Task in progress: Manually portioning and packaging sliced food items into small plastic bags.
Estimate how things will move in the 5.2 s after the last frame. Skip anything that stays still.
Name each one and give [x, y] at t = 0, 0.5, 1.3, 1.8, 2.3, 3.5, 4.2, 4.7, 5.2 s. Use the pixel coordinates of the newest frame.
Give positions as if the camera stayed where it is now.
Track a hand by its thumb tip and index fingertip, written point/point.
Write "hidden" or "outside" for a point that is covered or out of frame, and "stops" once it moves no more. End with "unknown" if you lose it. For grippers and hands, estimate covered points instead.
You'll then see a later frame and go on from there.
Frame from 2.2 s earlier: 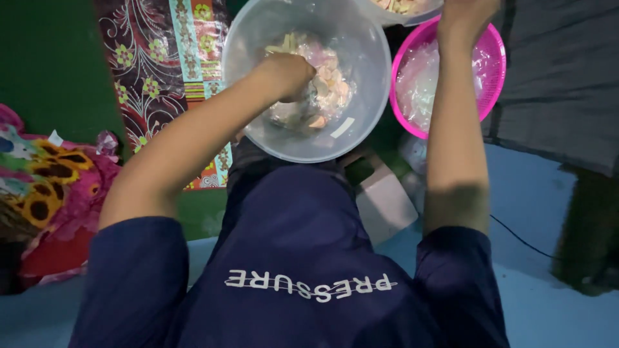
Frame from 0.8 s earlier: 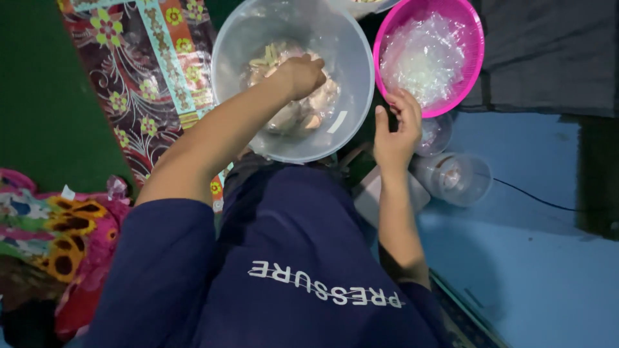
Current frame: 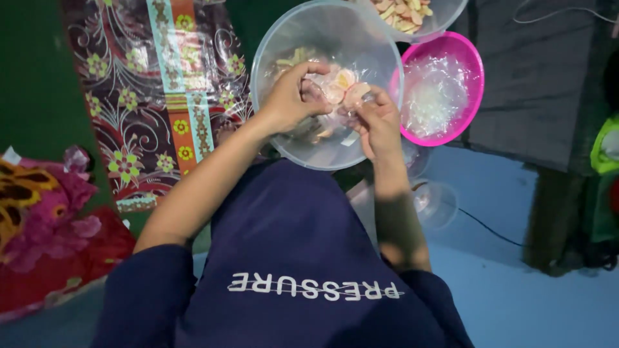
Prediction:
small clear plastic bag: [339, 90] [347, 85] [338, 122] [335, 126] [347, 131] [329, 171] [276, 178] [294, 191] [472, 0]
left hand: [332, 110]/[326, 64] [327, 80]/[324, 70] [341, 136]/[338, 133] [314, 131]/[324, 130] [338, 135]/[345, 124] [326, 207]/[327, 191] [252, 192]/[258, 190] [265, 208]/[276, 205] [300, 186]/[305, 172]
right hand: [355, 102]/[362, 90] [354, 108]/[365, 107] [341, 133]/[346, 130] [340, 136]/[344, 137] [362, 127]/[359, 123] [343, 158]/[336, 153] [292, 165]/[287, 167] [307, 190]/[305, 186] [487, 3]/[479, 20]

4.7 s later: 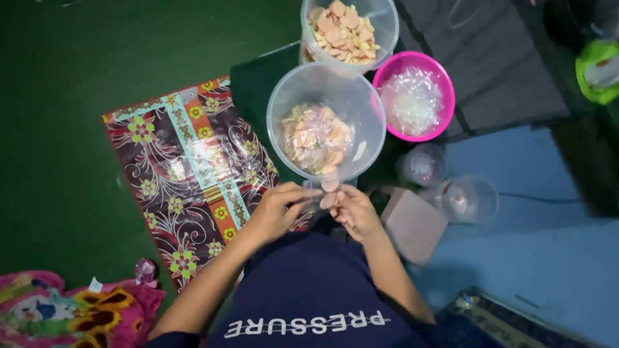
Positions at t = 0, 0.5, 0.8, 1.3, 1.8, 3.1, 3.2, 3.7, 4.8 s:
small clear plastic bag: [328, 191] [396, 20] [376, 8] [380, 21] hidden hidden hidden hidden hidden
small clear plastic bag: hidden hidden hidden hidden hidden [400, 137] [384, 135] [330, 143] [365, 136]
left hand: [310, 203]/[317, 197] [329, 181]/[330, 170] [346, 194]/[343, 188] [365, 175]/[362, 168] [311, 166]/[312, 158] [398, 131]/[397, 129] [379, 134]/[375, 128] [322, 155]/[322, 153] [358, 153]/[358, 150]
right hand: [339, 193]/[336, 191] [407, 17]/[406, 28] outside [392, 11]/[392, 8] [416, 30]/[418, 25] [399, 140]/[401, 128] [389, 140]/[390, 137] [335, 143]/[338, 134] [381, 144]/[384, 144]

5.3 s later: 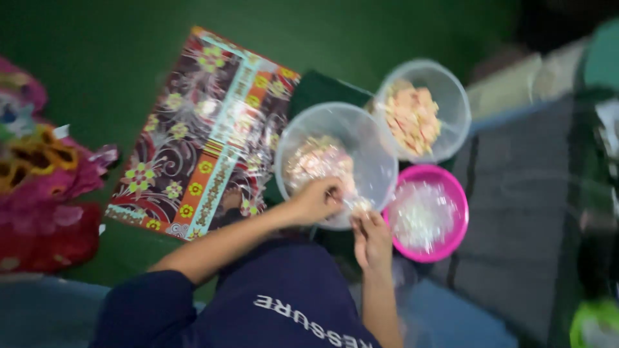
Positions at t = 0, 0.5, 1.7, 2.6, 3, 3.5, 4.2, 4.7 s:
small clear plastic bag: [358, 205] [445, 146] [430, 218] hidden hidden hidden hidden hidden
small clear plastic bag: hidden hidden hidden [341, 174] [323, 177] [335, 184] [364, 179] [397, 205]
pink sausage slices: hidden hidden hidden hidden hidden hidden [367, 181] [398, 186]
left hand: [340, 207]/[338, 201] [336, 180]/[334, 170] [332, 192]/[335, 183] [325, 196]/[324, 186] [318, 187]/[317, 185] [320, 182]/[331, 181] [363, 183]/[358, 172] [405, 196]/[394, 189]
right hand: [362, 214]/[361, 212] [450, 152]/[452, 150] [415, 227]/[430, 217] [336, 188]/[363, 165] [313, 183]/[323, 180] [341, 191]/[346, 188] [369, 192]/[372, 185] [399, 220]/[405, 223]

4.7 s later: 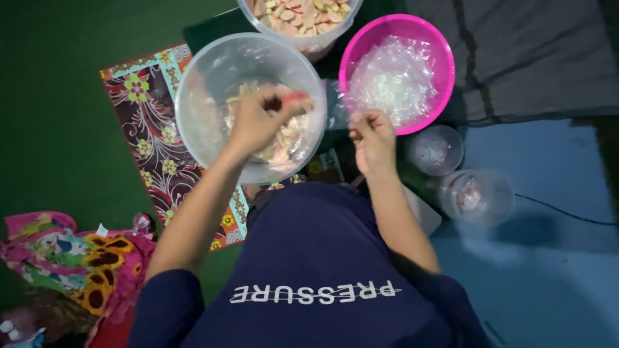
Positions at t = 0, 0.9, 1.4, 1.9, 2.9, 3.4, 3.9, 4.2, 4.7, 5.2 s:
small clear plastic bag: [339, 106] [385, 91] hidden hidden hidden hidden hidden hidden hidden hidden
small clear plastic bag: hidden hidden [266, 138] [247, 140] [253, 125] [304, 139] [386, 136] [446, 139] [390, 82] hidden
pink sausage slices: hidden hidden hidden hidden [266, 127] [311, 140] [318, 70] hidden hidden hidden
left hand: [309, 104]/[296, 105] [265, 124]/[266, 117] [260, 146]/[264, 138] [247, 151]/[242, 150] [239, 134]/[236, 123] [308, 147]/[301, 133] [324, 66]/[317, 83] [278, 47]/[270, 38] [248, 119]/[249, 114] [245, 117]/[237, 117]
right hand: [353, 118]/[358, 117] [376, 117]/[384, 96] [274, 141]/[275, 134] [248, 147]/[256, 144] [277, 125]/[278, 120] [313, 141]/[321, 138] [405, 143]/[415, 149] [446, 151]/[448, 154] [387, 111]/[387, 86] [377, 141]/[376, 129]

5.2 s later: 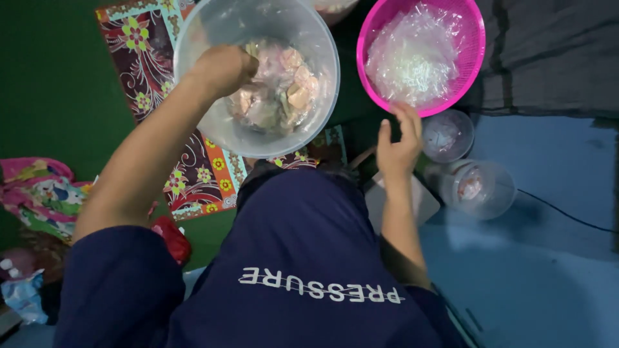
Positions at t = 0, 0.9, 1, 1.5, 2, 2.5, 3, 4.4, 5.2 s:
small clear plastic bag: hidden [255, 114] [254, 114] [254, 106] [278, 103] [327, 103] [421, 108] hidden hidden
pink sausage slices: hidden hidden hidden hidden [286, 105] [326, 104] outside hidden hidden
left hand: [251, 80]/[242, 79] [240, 114]/[243, 117] [244, 121]/[248, 118] [236, 115]/[239, 107] [262, 110]/[259, 89] [320, 113]/[310, 110] outside [265, 81]/[267, 90] [219, 101]/[218, 99]
right hand: [390, 121]/[390, 108] [261, 126]/[265, 124] [260, 123]/[265, 124] [269, 113]/[273, 100] [288, 108]/[289, 93] [337, 108]/[340, 98] [427, 112]/[430, 116] [382, 131]/[385, 119] [263, 103]/[263, 92]

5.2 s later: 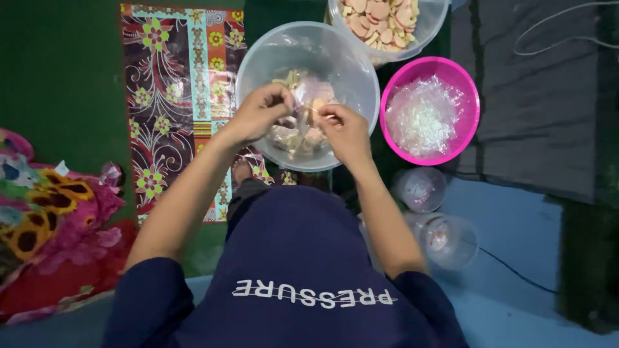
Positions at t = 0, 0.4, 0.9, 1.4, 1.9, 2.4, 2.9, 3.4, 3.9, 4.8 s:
small clear plastic bag: [305, 114] [298, 116] [294, 123] [314, 113] [403, 39] [444, 4] [410, 117] hidden hidden hidden
small clear plastic bag: hidden hidden hidden hidden hidden hidden hidden hidden [333, 130] [300, 138]
left hand: [292, 108]/[293, 106] [300, 134]/[296, 126] [287, 132]/[288, 119] [293, 107]/[284, 94] [281, 113]/[273, 108] [262, 128]/[256, 124] [298, 108]/[294, 100] [319, 87]/[311, 81] [329, 131]/[327, 131] [289, 140]/[282, 145]
right hand: [318, 120]/[322, 110] [294, 123]/[301, 117] [295, 132]/[299, 134] [325, 116]/[324, 103] [433, 42]/[432, 35] outside [401, 130]/[404, 126] [403, 173]/[403, 168] [340, 144]/[346, 132] [310, 143]/[313, 144]

